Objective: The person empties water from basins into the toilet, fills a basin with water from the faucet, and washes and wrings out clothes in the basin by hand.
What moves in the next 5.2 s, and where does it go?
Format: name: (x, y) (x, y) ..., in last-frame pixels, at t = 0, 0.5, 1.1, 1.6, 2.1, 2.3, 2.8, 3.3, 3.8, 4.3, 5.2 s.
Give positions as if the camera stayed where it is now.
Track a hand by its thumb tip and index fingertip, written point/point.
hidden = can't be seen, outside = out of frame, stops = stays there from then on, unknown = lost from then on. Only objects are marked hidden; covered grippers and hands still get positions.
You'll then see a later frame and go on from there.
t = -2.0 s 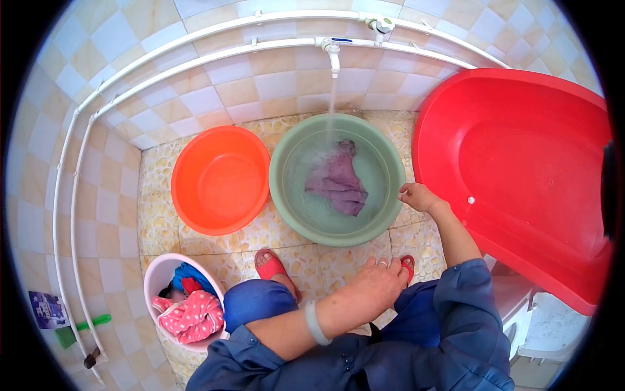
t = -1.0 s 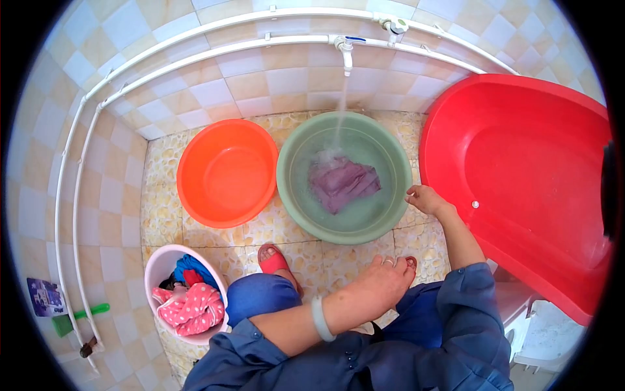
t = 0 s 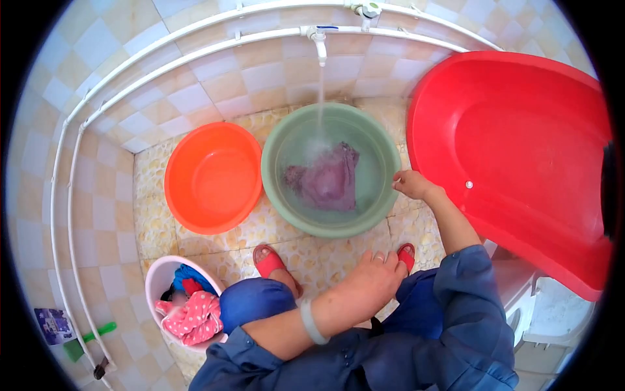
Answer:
purple underwear: (327, 180) (327, 180) (327, 180) (327, 180) (338, 170) (330, 174) (346, 181) (343, 192) (350, 166) (335, 170) (342, 165)
left hand: (387, 285)/(397, 266) (380, 286)/(390, 260) (364, 277)/(369, 256) (362, 283)/(373, 258) (355, 279)/(364, 250) (354, 266)/(363, 239) (300, 184)/(293, 167) (318, 200)/(315, 185) (293, 165)/(292, 164) (293, 184)/(308, 168) (299, 151)/(302, 151)
right hand: (393, 186)/(395, 181) (352, 83)/(355, 71) (335, 35)/(336, 29) (318, 40)/(318, 43) (358, 164)/(368, 155) (341, 182)/(346, 172) (356, 165)/(359, 165) (344, 180)/(347, 172) (374, 150)/(373, 141) (363, 178)/(357, 173) (351, 159)/(358, 162)

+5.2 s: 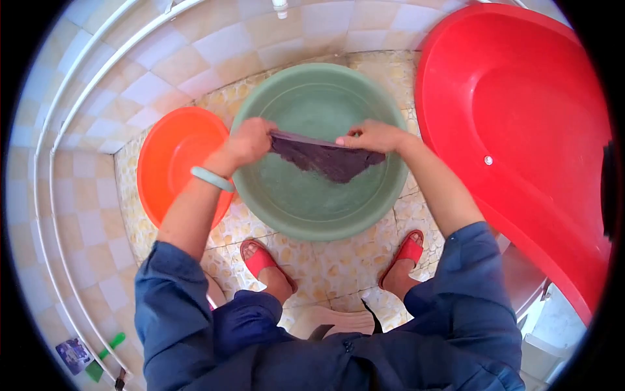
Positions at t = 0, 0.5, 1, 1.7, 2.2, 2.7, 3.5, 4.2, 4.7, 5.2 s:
purple underwear: (325, 156) (320, 155) (328, 170) (325, 157) (322, 166) (308, 154) (318, 160) (327, 154) (315, 162) (304, 181)
left hand: (267, 139)/(272, 138) (280, 174)/(298, 154) (308, 178)/(302, 174) (338, 214)/(338, 185) (296, 150)/(317, 164) (304, 143)/(316, 138) (303, 152)/(308, 158) (303, 135)/(316, 136) (298, 163)/(274, 152) (275, 144)/(312, 144)
right hand: (339, 144)/(351, 143) (348, 167)/(344, 162) (344, 168)/(336, 165) (340, 161)/(349, 150) (323, 160)/(320, 145) (297, 159)/(309, 144) (327, 151)/(325, 139) (327, 134)/(336, 136) (338, 150)/(338, 143) (310, 187)/(299, 178)

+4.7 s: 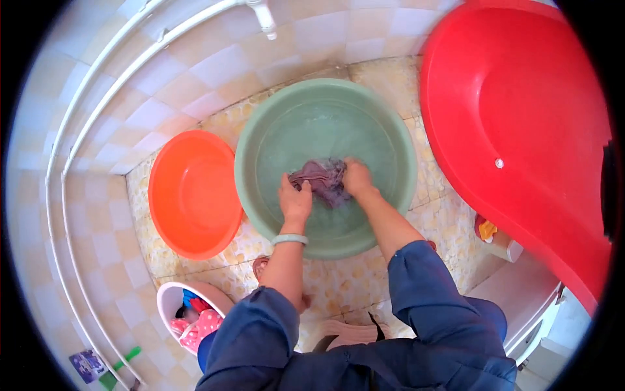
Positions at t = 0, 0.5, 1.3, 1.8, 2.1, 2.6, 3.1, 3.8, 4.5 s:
purple underwear: (321, 181) (307, 204) (347, 190) (337, 182) (328, 182) (324, 172) (328, 171) (357, 162) (356, 160)
left hand: (304, 182)/(280, 172) (278, 167)/(316, 164) (340, 176)/(338, 183) (283, 187)/(325, 181) (324, 192)/(348, 185) (354, 194)/(347, 192) (337, 185)/(341, 177) (354, 180)/(367, 180) (356, 196)/(342, 190)
right hand: (345, 166)/(344, 159) (311, 213)/(300, 204) (362, 162)/(338, 169) (342, 149)/(338, 147) (318, 162)/(311, 146) (319, 156)/(321, 149) (326, 127)/(332, 129) (345, 151)/(335, 124) (338, 159)/(339, 149)

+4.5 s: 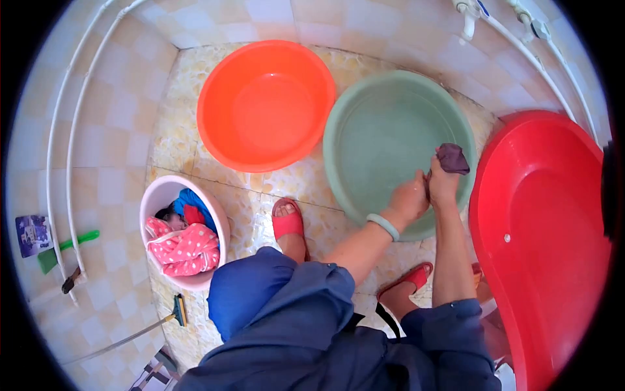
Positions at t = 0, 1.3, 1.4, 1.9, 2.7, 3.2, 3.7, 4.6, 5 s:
purple underwear: (446, 166) (470, 257) (475, 268) (479, 264) (474, 193) (498, 225) (490, 233) (493, 243) (498, 257)
orange plastic basin: (267, 106) (267, 106) (267, 106) (267, 106) (267, 106) (267, 106) (267, 106) (241, 95) (228, 76)
left hand: (429, 193)/(420, 181) (464, 258)/(479, 248) (478, 272)/(489, 260) (505, 257)/(501, 254) (477, 216)/(465, 188) (484, 257)/(487, 197) (241, 136)/(237, 132) (218, 143)/(221, 135) (203, 157)/(164, 136)
right hand: (434, 157)/(437, 150) (512, 244)/(502, 206) (523, 241)/(511, 206) (517, 184)/(494, 212) (489, 135)/(484, 137) (505, 213)/(483, 198) (511, 212)/(497, 202) (517, 225)/(503, 212) (524, 240)/(511, 224)

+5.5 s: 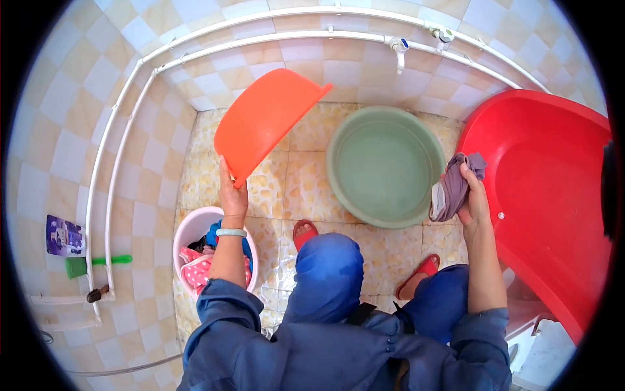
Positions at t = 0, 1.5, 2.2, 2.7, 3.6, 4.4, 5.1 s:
purple underwear: (454, 185) (436, 179) (331, 181) (248, 169) (247, 179) stops
orange plastic basin: (266, 122) (270, 170) stops
small red garment: (209, 250) (209, 250) (209, 250) (209, 250) (209, 250) (232, 251) (248, 248)
left hand: (242, 176)/(219, 156) (284, 206)/(297, 215) (326, 185)/(335, 172) (249, 176)/(232, 169) (233, 262)/(223, 249) (234, 260)/(228, 259) (224, 257)/(211, 248)
right hand: (465, 164)/(454, 163) (456, 157)/(447, 153) (426, 166)/(425, 155) (425, 169)/(416, 167) (430, 179)/(422, 176) (420, 182)/(414, 180) (421, 188)/(416, 186)

